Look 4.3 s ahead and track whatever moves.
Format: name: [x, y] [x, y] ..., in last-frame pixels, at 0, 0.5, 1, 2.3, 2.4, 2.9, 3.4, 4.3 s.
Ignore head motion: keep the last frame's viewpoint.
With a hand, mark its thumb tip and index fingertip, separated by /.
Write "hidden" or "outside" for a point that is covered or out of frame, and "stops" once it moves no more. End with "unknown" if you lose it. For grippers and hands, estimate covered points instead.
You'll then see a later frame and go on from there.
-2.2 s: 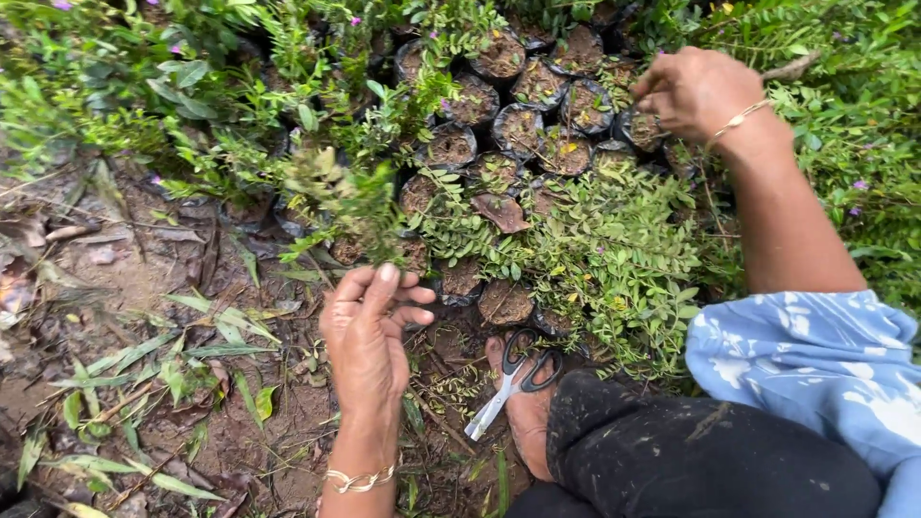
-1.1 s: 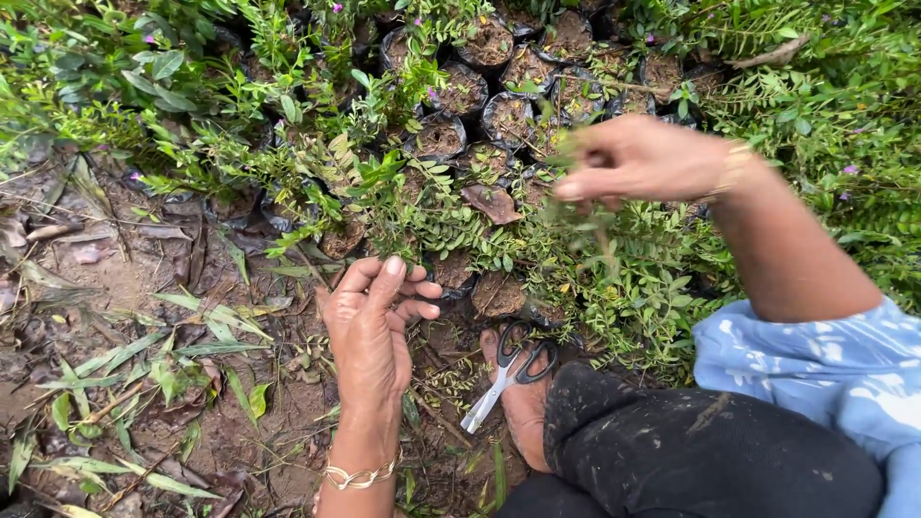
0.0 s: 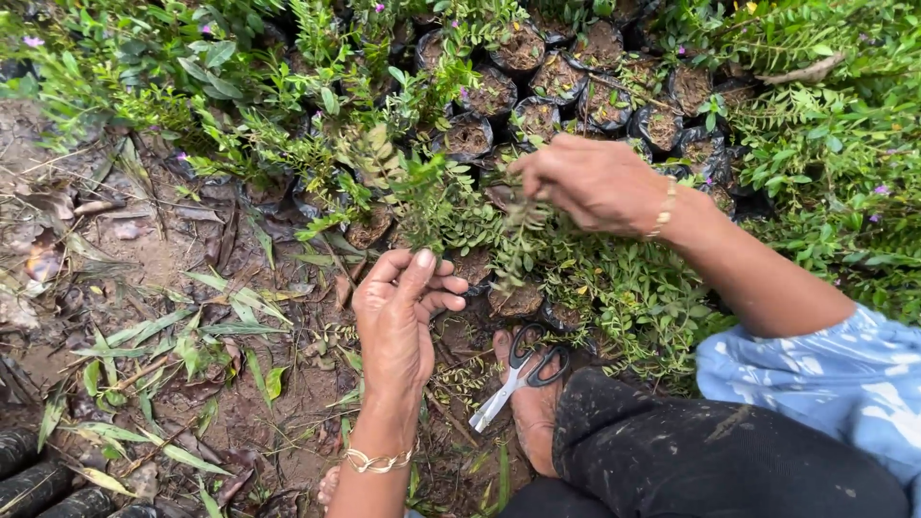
bunch of leafy green cuttings: [410, 187] [433, 196] [469, 204] outside outside outside outside outside
left hand: [423, 253]/[428, 258] [441, 259]/[449, 260] [463, 267]/[468, 268] [488, 266]/[462, 213] [487, 264]/[461, 212] [464, 247]/[455, 209] [471, 255]/[486, 190] [420, 263]/[401, 225]
right hand: [538, 177]/[534, 183] [498, 259]/[485, 259] [485, 256]/[489, 246] [531, 20]/[566, 3] [530, 23]/[557, 15] [563, 38]/[552, 21] [560, 40]/outside [650, 62]/[645, 50]

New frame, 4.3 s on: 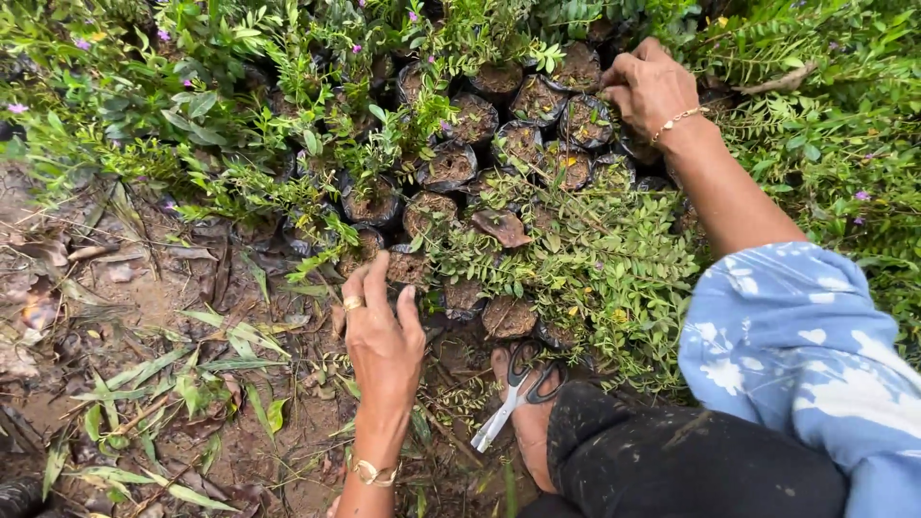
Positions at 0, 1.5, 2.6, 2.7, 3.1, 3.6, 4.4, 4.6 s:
long thin wooden stick: hidden [213, 356] [638, 3] [651, 1] [638, 18] [677, 21] [720, 31] [711, 37]
left hand: [403, 293]/[383, 258] [202, 346]/[205, 351] [255, 321]/[251, 310] [257, 322]/[254, 312] [271, 319]/[266, 311] [284, 313]/[279, 304] [294, 306]/[289, 298] [293, 300]/[286, 296]
right hand: [618, 89]/[613, 77] [462, 340]/[434, 322] [597, 52]/[594, 50] [599, 37]/[609, 39] [588, 52]/[586, 55] [625, 38]/[635, 42] [707, 34]/[706, 40] [693, 38]/[689, 49]

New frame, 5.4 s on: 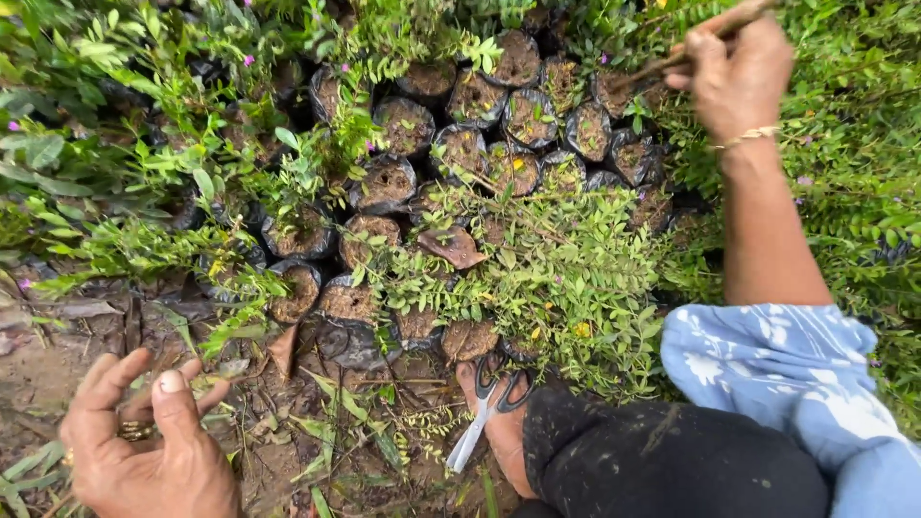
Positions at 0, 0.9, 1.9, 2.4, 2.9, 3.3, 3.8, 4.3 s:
long thin wooden stick: [705, 37] [646, 61] [743, 54] [839, 88] [759, 46] [450, 12] outside [563, 37]
small leafy sprig: hidden hidden hidden [462, 273] [432, 285] [390, 279] [377, 252] [369, 119]
left hand: [164, 381]/[138, 368] [165, 378]/[134, 364] [465, 211]/[487, 186] [388, 329]/[406, 301] [380, 360]/[395, 320] [344, 354]/[350, 319] [388, 303]/[387, 275] [382, 176]/[375, 151]
right hand: [691, 43]/[689, 47] [562, 107]/[565, 111] [619, 114]/[624, 116] [726, 118]/[731, 124] [680, 54]/[695, 66] [436, 76]/[437, 63] [420, 85]/[440, 96] [517, 82]/[516, 77]

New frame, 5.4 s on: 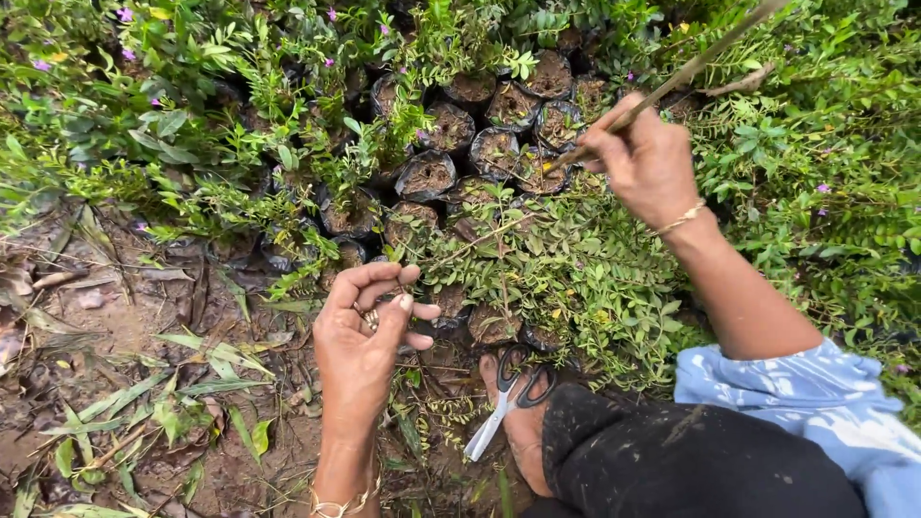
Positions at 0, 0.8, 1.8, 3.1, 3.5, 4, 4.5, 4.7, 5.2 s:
long thin wooden stick: [673, 82] [514, 86] [532, 123] [173, 268] stops
long-stemmed leafy cutting: hidden hidden hidden [485, 262] [462, 279] [426, 266] [348, 217] [364, 208] [385, 205]
bushy green cutting: hidden hidden hidden hidden hidden hidden [453, 231] [484, 252] [549, 249]
left hand: [407, 301]/[392, 265] [333, 302]/[328, 272] [232, 352]/[211, 333] [327, 302]/[319, 287] [401, 309]/[400, 298] [398, 311]/[400, 295] [340, 297]/[341, 293] [355, 297]/[352, 290] [378, 298]/[375, 292]
right hand: [591, 129]/[593, 132] [558, 126]/[586, 119] [509, 161]/[512, 158] [502, 242]/[484, 243] [510, 249]/[509, 239] [442, 237]/[453, 211] [499, 247]/[501, 246] [524, 252]/[497, 232] [530, 214]/[526, 238]

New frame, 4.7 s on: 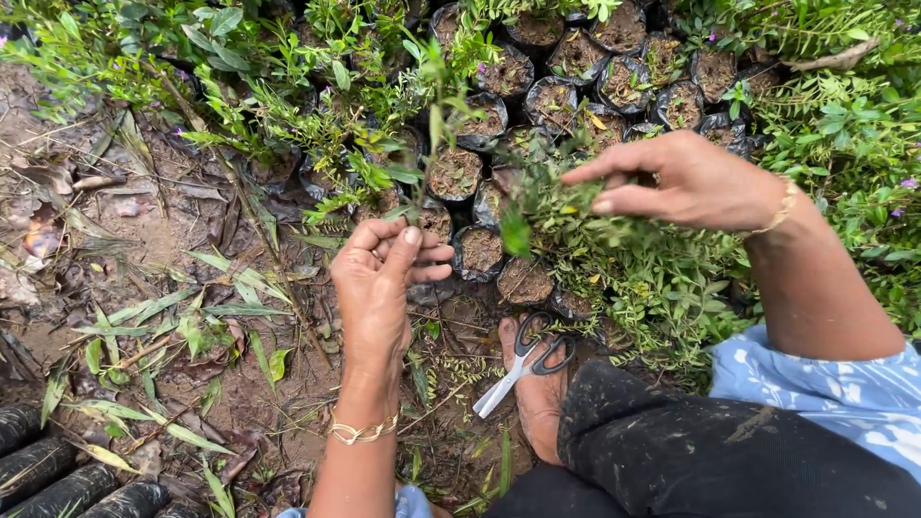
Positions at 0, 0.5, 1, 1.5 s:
long-stemmed leafy cutting: [435, 137] [457, 137] [522, 161] [400, 141]
bushy green cutting: [554, 204] [625, 210] [526, 226] [499, 193]
left hand: [412, 233]/[408, 225] [436, 237]/[432, 231] [473, 247]/[477, 242] [411, 230]/[411, 225]
right hand: [601, 209]/[571, 184] [613, 169]/[600, 195] [573, 221]/[573, 245] [592, 240]/[594, 189]

